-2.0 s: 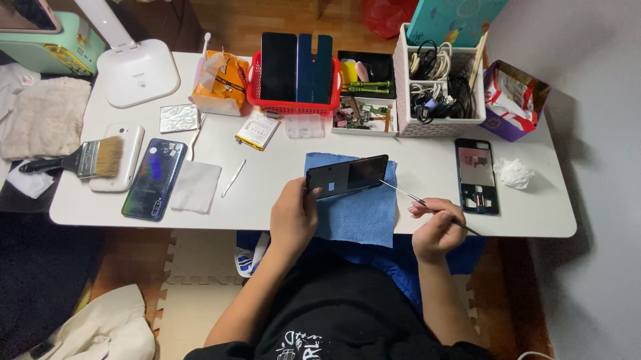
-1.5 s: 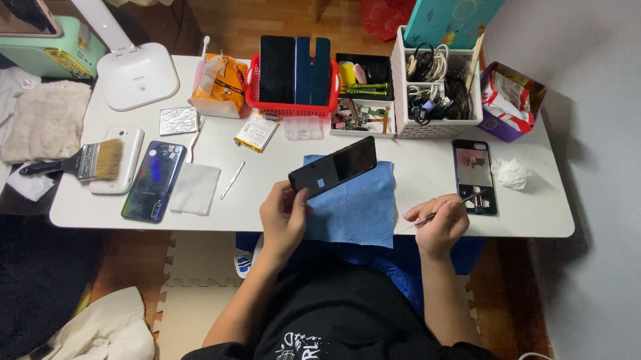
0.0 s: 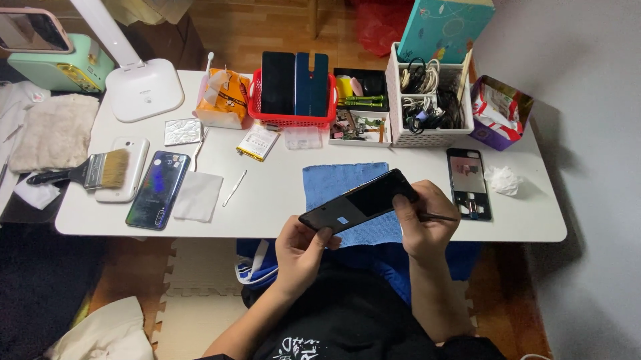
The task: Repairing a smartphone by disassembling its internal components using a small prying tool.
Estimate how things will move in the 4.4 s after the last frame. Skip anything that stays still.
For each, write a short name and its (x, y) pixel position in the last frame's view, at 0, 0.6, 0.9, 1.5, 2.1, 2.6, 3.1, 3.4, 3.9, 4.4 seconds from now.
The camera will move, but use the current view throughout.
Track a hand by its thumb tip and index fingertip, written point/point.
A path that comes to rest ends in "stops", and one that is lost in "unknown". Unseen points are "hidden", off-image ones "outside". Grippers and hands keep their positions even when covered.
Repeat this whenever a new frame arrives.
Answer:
phone midframe chassis: (359, 203) (358, 232) (364, 242) (358, 246) (357, 248) (360, 232) (443, 178) (447, 187) (437, 181) (432, 185)
thin metal prying tool: (429, 216) (428, 236) (428, 242) (428, 253) (428, 264) (433, 236) (499, 228) (470, 236) (454, 227) (437, 219)
left hand: (330, 229)/(325, 226) (315, 231)/(316, 234) (313, 237)/(314, 237) (306, 237)/(306, 229) (304, 239)/(302, 229) (310, 227)/(310, 229) (347, 223)/(330, 188) (343, 212)/(329, 178) (331, 200)/(321, 164) (291, 113)/(293, 40)
right hand: (397, 196)/(396, 198) (389, 214)/(396, 201) (392, 230)/(396, 213) (402, 240)/(392, 221) (399, 243)/(391, 230) (408, 221)/(396, 189) (478, 206)/(474, 188) (456, 213)/(446, 202) (432, 218)/(430, 198) (426, 221)/(429, 202)

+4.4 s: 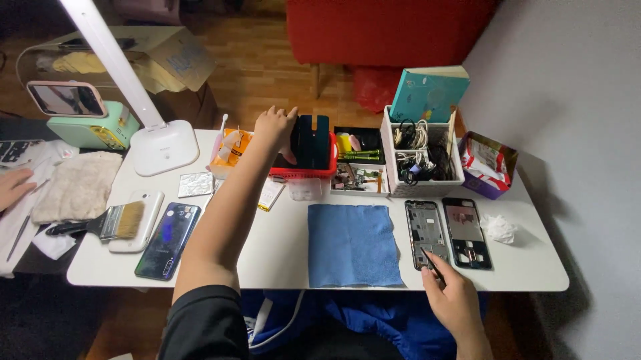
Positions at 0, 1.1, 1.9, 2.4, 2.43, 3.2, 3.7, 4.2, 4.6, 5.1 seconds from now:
thin metal prying tool: (436, 270) (439, 271) (413, 277) (394, 275) (394, 276) (375, 290) (367, 299) (383, 276) (369, 279) (373, 288)
phone display panel with flex cable: (283, 143) (367, 241) (352, 243) (352, 244) (351, 245) (347, 250) stops
left hand: (294, 169)/(296, 106) (372, 279)/(375, 273) (339, 280)/(338, 272) (338, 276)/(338, 272) (338, 276)/(338, 272) (338, 279)/(334, 275) (337, 284)/(337, 274) (336, 281)/(337, 272) (337, 281)/(337, 272) (337, 281)/(334, 278)
right hand: (425, 273)/(427, 253) (447, 267)/(421, 258) (413, 276)/(407, 262) (391, 282)/(383, 263) (391, 282)/(382, 263) (371, 293)/(363, 273) (359, 301)/(350, 286) (382, 284)/(378, 266) (371, 289)/(365, 271) (371, 289)/(364, 272)

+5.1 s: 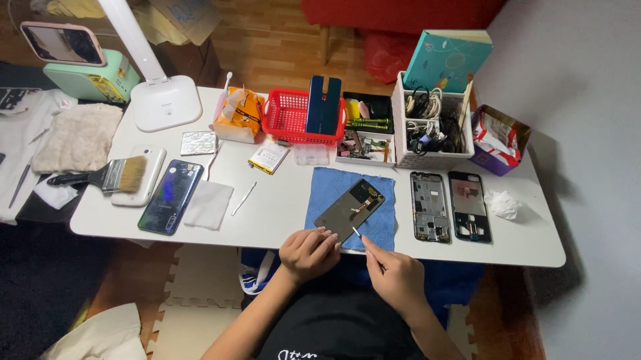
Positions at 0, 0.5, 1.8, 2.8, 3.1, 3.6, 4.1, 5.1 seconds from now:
thin metal prying tool: (373, 252) (380, 259) (368, 263) (379, 263) (379, 264) (375, 264) (380, 262) (377, 248)
right hand: (370, 253)/(365, 237) (374, 257)/(367, 243) (365, 261)/(356, 250) (369, 256)/(361, 246) (370, 259)/(361, 249) (368, 264)/(358, 254) (372, 264)/(364, 252) (409, 275)/(392, 269)

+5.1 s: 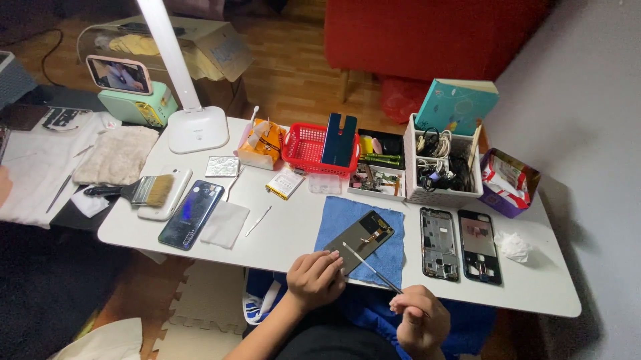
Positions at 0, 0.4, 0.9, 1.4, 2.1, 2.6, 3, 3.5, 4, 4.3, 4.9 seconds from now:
thin metal prying tool: (383, 277) (396, 293) (400, 264) (382, 260) (381, 268) (380, 267) (388, 265) (398, 261) (391, 265) stops
left hand: (340, 268)/(342, 261) (341, 282)/(342, 276) (341, 280)/(344, 271) stops
right hand: (413, 306)/(397, 300) (414, 302)/(395, 310) (425, 271)/(409, 278) (405, 271)/(386, 276) (410, 270)/(392, 277) (406, 271)/(391, 278) (419, 263)/(406, 274) (431, 259)/(416, 271) stops

